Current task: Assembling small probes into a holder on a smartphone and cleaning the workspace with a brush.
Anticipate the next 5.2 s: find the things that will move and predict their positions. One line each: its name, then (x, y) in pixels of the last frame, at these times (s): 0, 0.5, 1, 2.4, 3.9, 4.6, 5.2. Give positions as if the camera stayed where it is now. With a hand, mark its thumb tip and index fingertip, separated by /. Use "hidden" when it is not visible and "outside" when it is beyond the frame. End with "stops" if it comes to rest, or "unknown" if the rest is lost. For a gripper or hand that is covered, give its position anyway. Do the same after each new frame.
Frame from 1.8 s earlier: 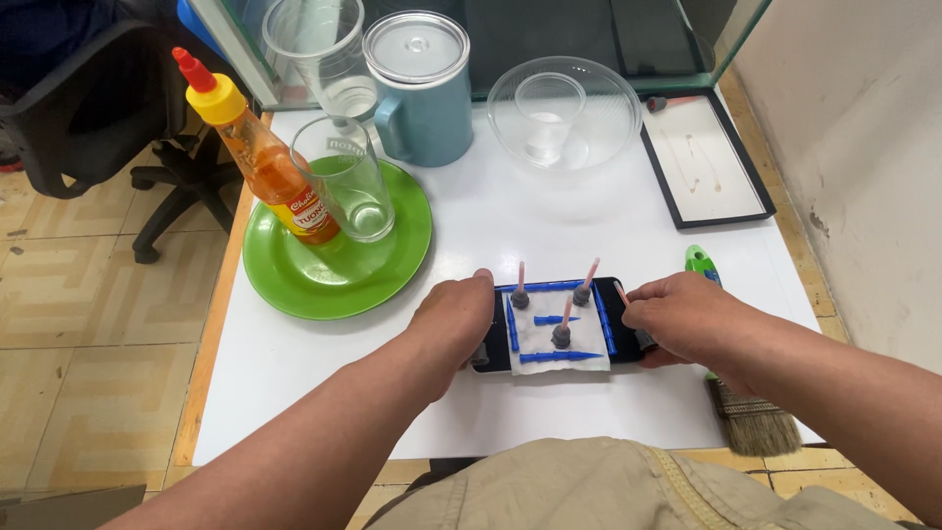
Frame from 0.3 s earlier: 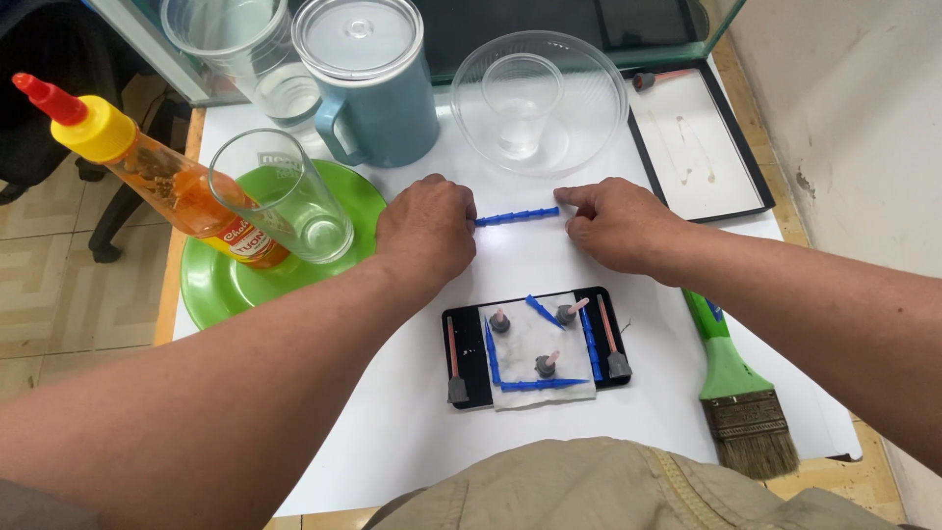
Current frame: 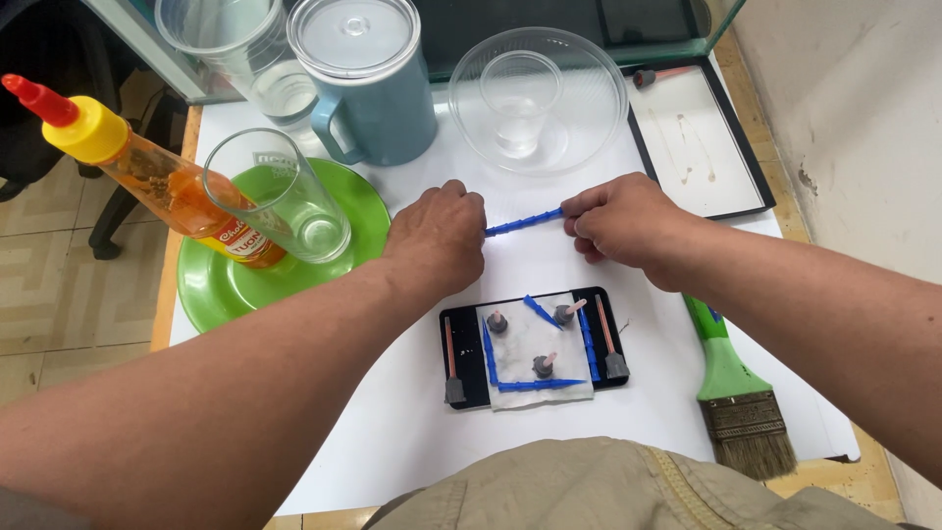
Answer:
long blue plastic probe: (524, 222) (532, 226) (523, 217) (485, 186) (498, 231) (524, 287) (530, 300)
short blue plastic probe: (542, 311) (542, 311) (542, 311) (545, 321) (534, 336) stops
left hand: (469, 237)/(471, 230) (480, 235)/(486, 234) (486, 255)/(505, 238) (464, 233)/(476, 217) (460, 267)/(475, 253) (480, 303)/(488, 291) (461, 313)/(498, 296)
right hand: (581, 233)/(565, 218) (583, 220)/(575, 217) (562, 201)/(547, 183) (525, 298)/(538, 299) (576, 232)/(542, 245) (570, 287)/(554, 277) (588, 295)/(565, 292)

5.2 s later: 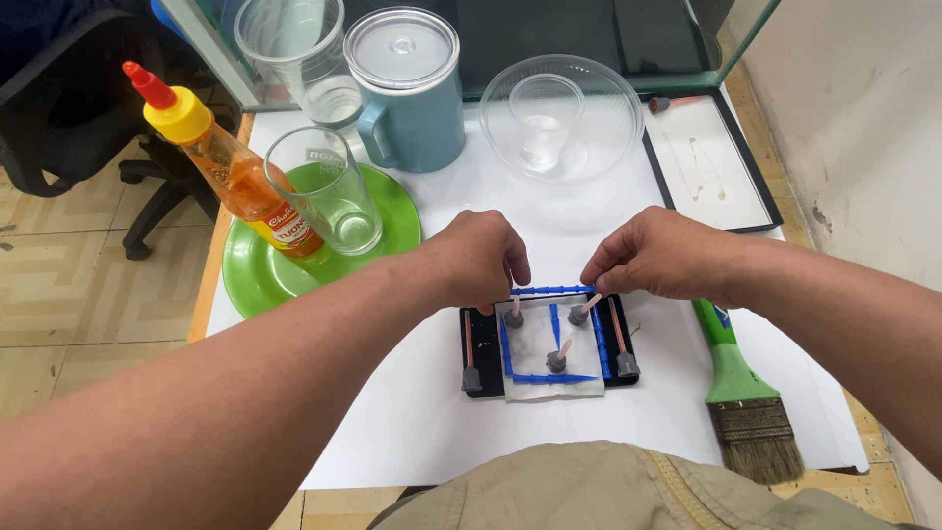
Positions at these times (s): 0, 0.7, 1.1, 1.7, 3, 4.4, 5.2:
chili sauce bottle with yellow cap: (233, 174) (233, 174) (233, 174) (233, 174) outside (570, 214) (569, 212)
left hand: (487, 299)/(522, 287) (487, 298)/(519, 287) (485, 301)/(517, 288) (480, 265)/(504, 258) outside (557, 205)/(563, 127) (358, 213)/(274, 167)
right hand: (607, 289)/(585, 287) (606, 275)/(580, 278) (607, 267)/(581, 273) (612, 264)/(588, 269) (633, 215)/(608, 230) (583, 254)/(573, 181) (674, 242)/(602, 185)

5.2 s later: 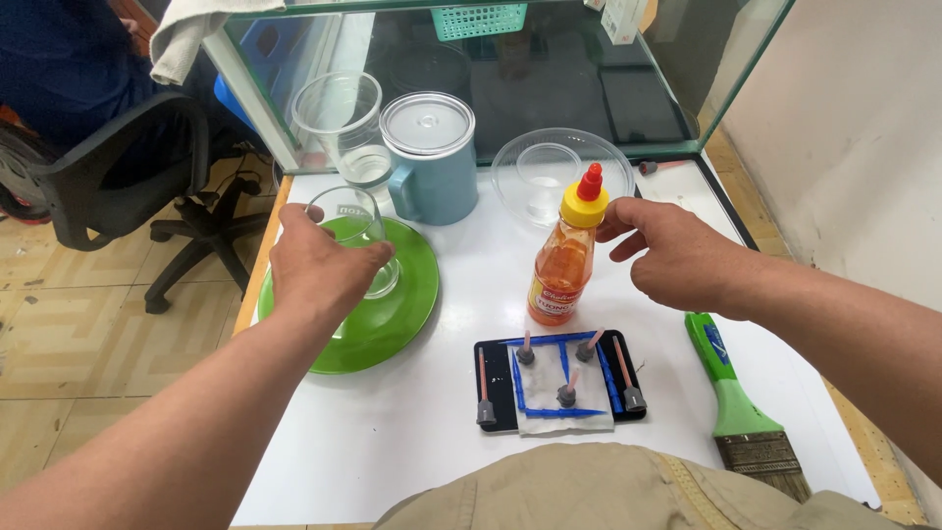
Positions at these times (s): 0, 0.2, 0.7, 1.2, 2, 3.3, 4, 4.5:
chili sauce bottle with yellow cap: (567, 253) (567, 253) (567, 253) (567, 253) (567, 253) (555, 260) (510, 271) (509, 266)
small clear plastic cup: (546, 181) (546, 181) (546, 181) (548, 177) (582, 144) (619, 293) (596, 293) (594, 287)
left hand: (384, 258)/(314, 219) (403, 253)/(295, 181) (482, 182)/(472, 123) (520, 165)/(515, 189) (545, 137)/(554, 156) (558, 309)/(554, 243) (516, 328)/(491, 253) (463, 328)/(462, 340)
right hand: (660, 280)/(595, 234) (656, 273)/(602, 233) (656, 252)/(619, 239) (680, 260)/(640, 247) (657, 157)/(644, 160) (652, 271)/(639, 277) (643, 264)/(630, 271) (645, 332)/(634, 340)

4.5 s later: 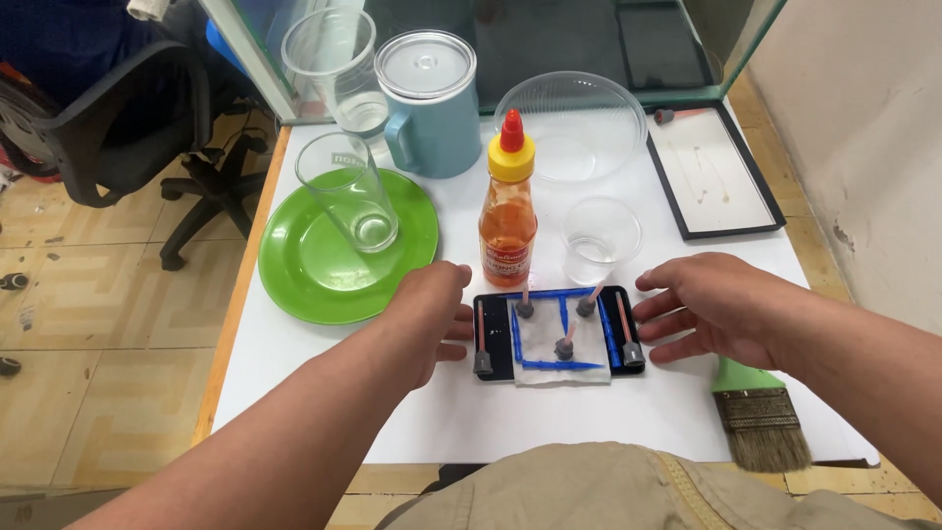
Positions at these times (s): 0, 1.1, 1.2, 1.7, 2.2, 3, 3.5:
left hand: (462, 274)/(462, 288) (478, 264)/(464, 284) (480, 264)/(464, 284) (475, 258)/(462, 279) (478, 255)/(457, 276) (468, 264)/(446, 274) (424, 216)/(449, 223)
right hand: (646, 280)/(636, 289) (646, 271)/(645, 282) (645, 271)/(645, 280) (649, 270)/(650, 280) (642, 255)/(648, 263) (647, 254)/(650, 264) outside/(615, 23)

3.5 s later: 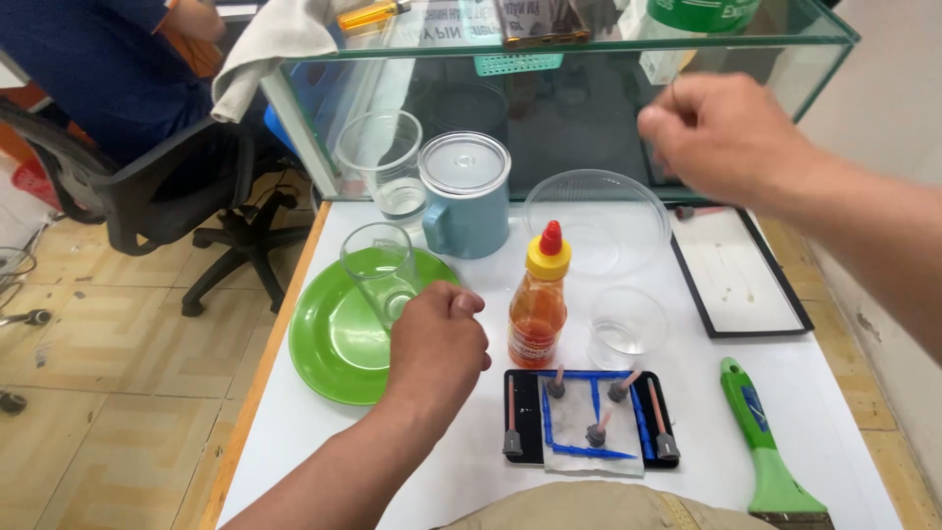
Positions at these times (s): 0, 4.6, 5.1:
left hand: (460, 305)/(482, 312) (466, 296)/(487, 272) (463, 291)/(484, 267)

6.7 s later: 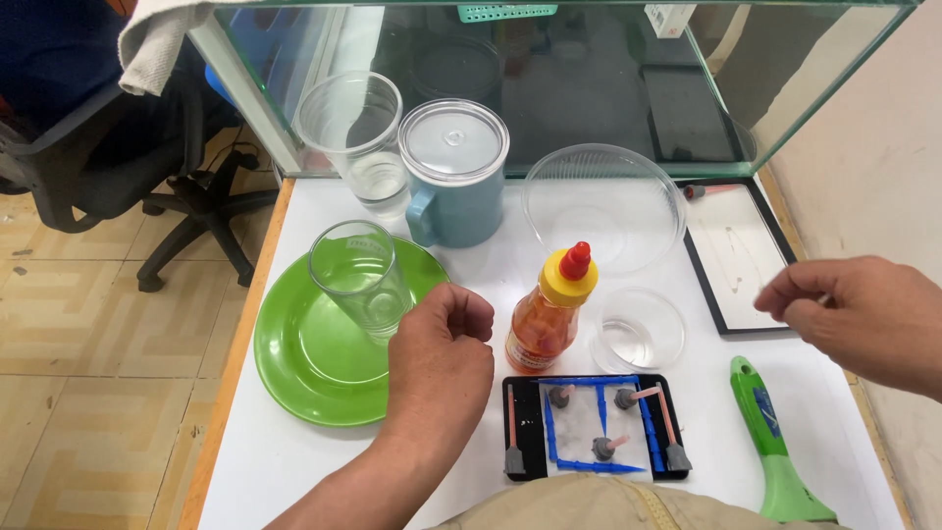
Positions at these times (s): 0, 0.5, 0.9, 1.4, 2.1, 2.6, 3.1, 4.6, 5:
green-handled paintbrush: (783, 477) (787, 483) (793, 488) (795, 486) (797, 485) (799, 484) stops
left hand: (458, 365)/(494, 330) (465, 360)/(498, 326) (467, 356)/(497, 322) (480, 354)/(500, 324) (480, 356)/(500, 325) (485, 356)/(500, 325) (480, 360)/(500, 327) stops
right hand: (803, 308)/(761, 319) (751, 429)/(801, 449) (754, 445)/(800, 463) (747, 446)/(797, 457) (751, 448)/(807, 450) (750, 447)/(793, 453) (752, 449)/(795, 450) stops

